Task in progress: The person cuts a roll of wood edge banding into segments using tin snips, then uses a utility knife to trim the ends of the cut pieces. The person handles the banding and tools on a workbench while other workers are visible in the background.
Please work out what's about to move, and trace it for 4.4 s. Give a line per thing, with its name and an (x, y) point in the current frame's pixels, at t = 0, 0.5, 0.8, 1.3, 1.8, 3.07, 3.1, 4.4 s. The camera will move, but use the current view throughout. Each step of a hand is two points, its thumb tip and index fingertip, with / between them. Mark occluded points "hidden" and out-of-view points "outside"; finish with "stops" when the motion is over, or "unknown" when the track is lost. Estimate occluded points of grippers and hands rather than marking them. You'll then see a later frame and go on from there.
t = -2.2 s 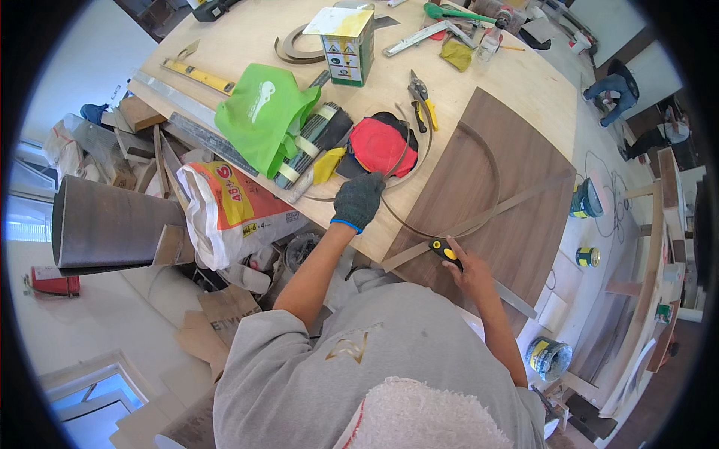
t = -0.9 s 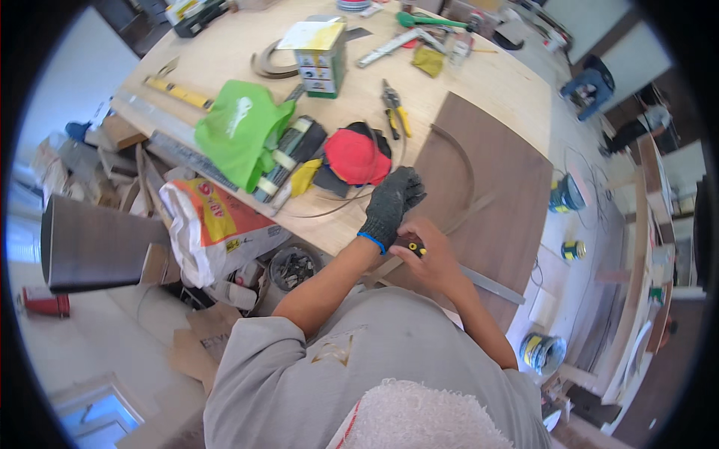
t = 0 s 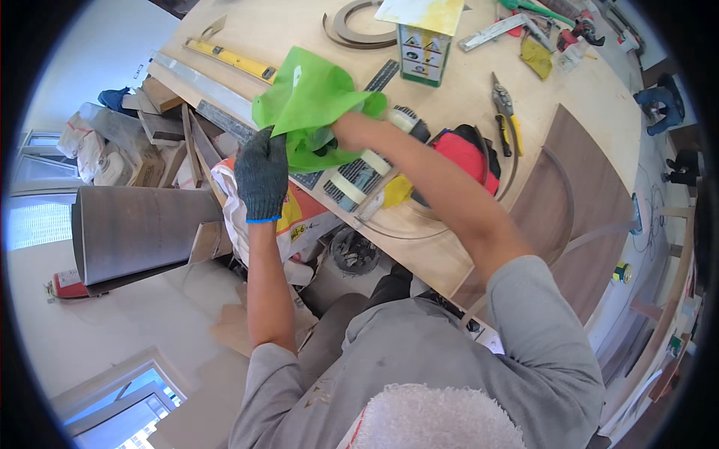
left hand: (279, 135)/(272, 129) (274, 129)/(269, 126) (274, 127)/(269, 124) (277, 139)/(273, 136) (452, 204)/(444, 143) (598, 318)/(590, 318) (598, 319)/(589, 318) (595, 331)/(598, 323)
right hand: (343, 136)/(327, 128) (341, 139)/(336, 131) (347, 112)/(341, 104) (333, 134)/(334, 130) (547, 135)/(504, 113) (591, 320)/(598, 309) (590, 317)/(596, 307) (577, 327)/(578, 316)

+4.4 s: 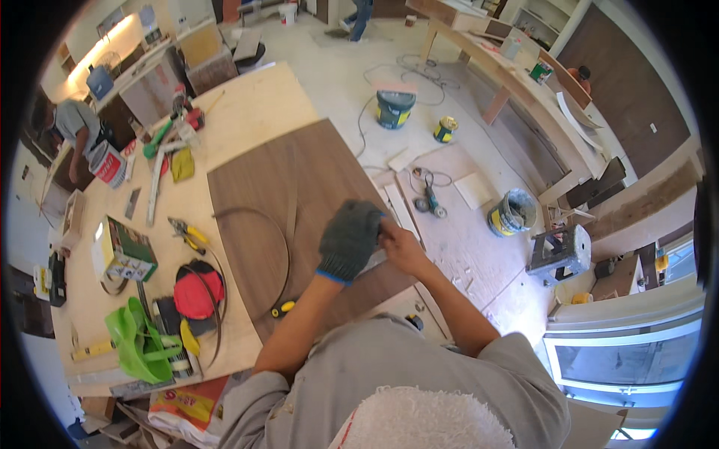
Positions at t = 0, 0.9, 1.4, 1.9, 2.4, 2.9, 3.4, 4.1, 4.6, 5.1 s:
left hand: (377, 227)/(373, 219) (382, 257)/(376, 255) (409, 230)/(406, 227) (363, 243)/(358, 245) (384, 260)/(375, 259) (395, 267)/(386, 265) (310, 199)/(323, 204) (302, 201)/(317, 207) (380, 248)/(369, 219) (377, 247)/(368, 248)
right hand: (381, 241)/(375, 234) (371, 218)/(357, 211) (404, 166)/(375, 164) (365, 177)/(342, 196) (381, 179)/(364, 186) (395, 182)/(367, 169) (317, 204)/(330, 169) (378, 157)/(317, 176) (365, 160)/(320, 154) (355, 178)/(347, 164)

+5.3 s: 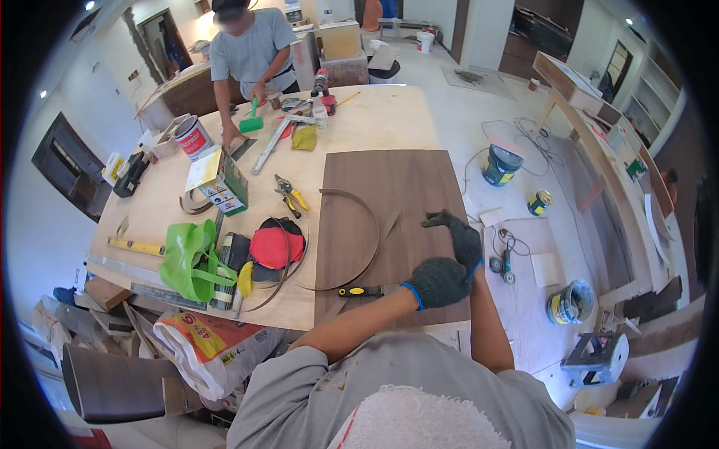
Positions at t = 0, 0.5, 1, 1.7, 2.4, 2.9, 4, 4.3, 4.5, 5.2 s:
long metal file with yellow-black handle: (371, 292) (371, 292) (371, 292) (371, 292) (371, 292) (415, 277) (502, 266) (517, 262) (525, 273) (489, 281)
straighter brown edge banding strip: (380, 242) (380, 242) (380, 242) (380, 242) (380, 242) (375, 259) (498, 242) (481, 258) (473, 266) (451, 249)
left hand: (466, 285)/(455, 281) (458, 262)/(460, 253) (478, 256)/(484, 246) (455, 290)/(449, 281) (369, 269)/(359, 256) (336, 323)/(330, 315) (429, 288)/(422, 291) (411, 302)/(410, 298) (387, 310)/(391, 303) (434, 255)/(437, 259)
right hand: (448, 226)/(436, 216) (428, 255)/(432, 244) (432, 236)/(433, 216) (423, 237)/(431, 211) (384, 295)/(380, 282) (385, 286)/(372, 276) (487, 246)/(484, 239) (508, 238)/(503, 240) (527, 240)/(521, 241) (468, 269)/(457, 250)

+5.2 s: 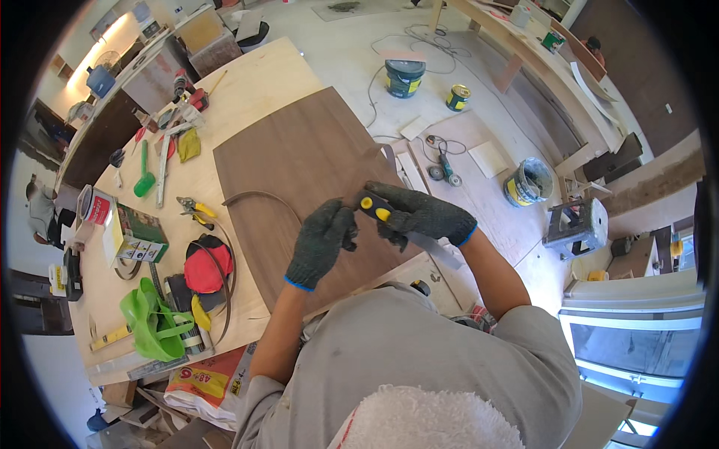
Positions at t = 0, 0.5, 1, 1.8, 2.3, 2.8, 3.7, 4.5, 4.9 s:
long metal file with yellow-black handle: (409, 229) (386, 221) (462, 183) (493, 183) (399, 236) (334, 236) (432, 179) (457, 184) (468, 177)
straighter brown edge banding strip: (359, 196) (373, 179) (402, 202) (375, 225) (245, 221) (305, 74) (416, 148) (382, 215) (278, 210)
left hand: (345, 211)/(352, 211) (350, 218)/(347, 218) (334, 286)/(339, 272) (263, 325)/(271, 312) (221, 251)/(220, 248) (276, 144)/(282, 98) (353, 235)/(353, 243) (315, 304)/(322, 292) (281, 248)/(290, 252)
right hand: (387, 211)/(371, 191) (368, 178)/(363, 182) (442, 148)/(442, 148) (486, 148)/(486, 142) (400, 209)/(362, 155) (317, 171)/(299, 153) (404, 154)/(402, 148) (439, 149)/(437, 140) (454, 164)/(447, 141)

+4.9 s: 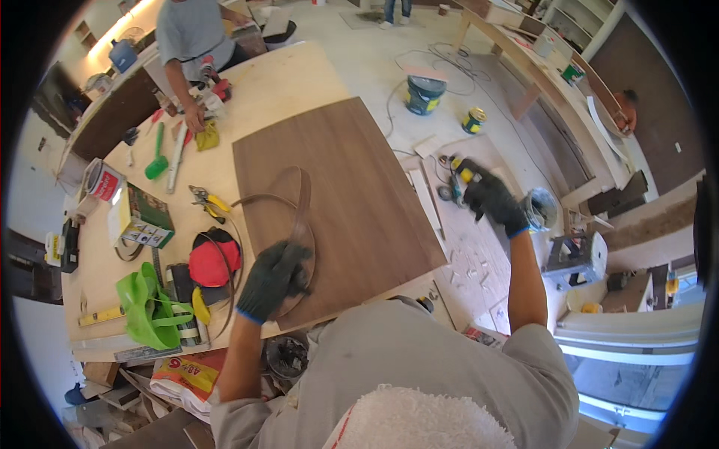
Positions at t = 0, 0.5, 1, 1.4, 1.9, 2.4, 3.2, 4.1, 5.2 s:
long metal file with yellow-black handle: (490, 204) (421, 236) (472, 190) (443, 221) (410, 227) (404, 220) (444, 210) (467, 208) (399, 260)
straighter brown edge banding strip: (302, 213) (372, 154) (372, 162) (366, 214) (349, 206) (389, 193) (379, 209) (336, 234) (395, 181)
left hand: (299, 251)/(307, 256) (327, 135)/(333, 126) (273, 169)/(282, 162) (273, 228)/(277, 231) (310, 223)/(311, 218) (333, 232)/(331, 219) (282, 259)/(282, 244) (220, 292)/(226, 282) (396, 187)/(399, 161)
right hand: (474, 189)/(469, 165) (400, 220)/(382, 188) (460, 146)/(450, 141) (423, 189)/(420, 196) (384, 198)/(378, 201) (380, 192)/(372, 186) (433, 171)/(432, 171) (457, 169)/(450, 172) (373, 255)/(357, 220)

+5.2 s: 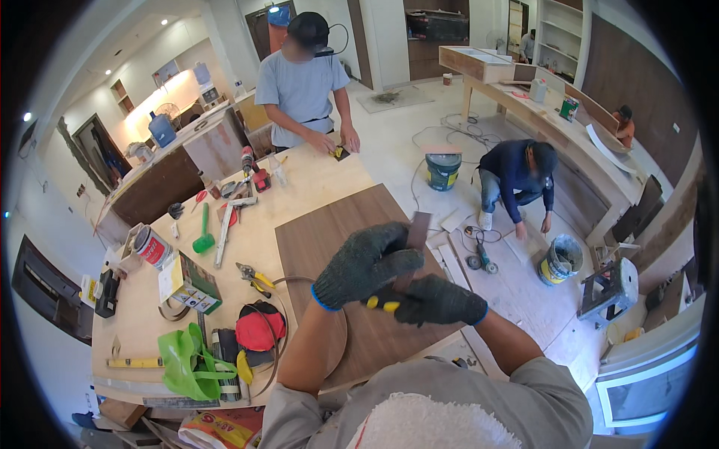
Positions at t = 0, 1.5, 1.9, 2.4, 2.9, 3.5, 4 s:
long metal file with yellow-black handle: (421, 317) (481, 261) (503, 265) (444, 318) (477, 294) (460, 326) (452, 328)
straighter brown edge banding strip: (411, 253) (429, 277) (355, 265) (444, 279) (423, 286) (421, 310) (414, 316)
left hand: (410, 256)/(412, 236) (407, 319)/(409, 313) (358, 329)/(358, 312) (416, 314)/(412, 308) (342, 344)/(338, 347) (357, 351)/(360, 345) (363, 347)/(353, 345)
right hand: (399, 313)/(386, 288) (464, 232)/(456, 220) (491, 259)/(485, 230) (440, 307)/(420, 288) (459, 279)/(452, 265) (443, 316)/(440, 294) (438, 322)/(434, 305)

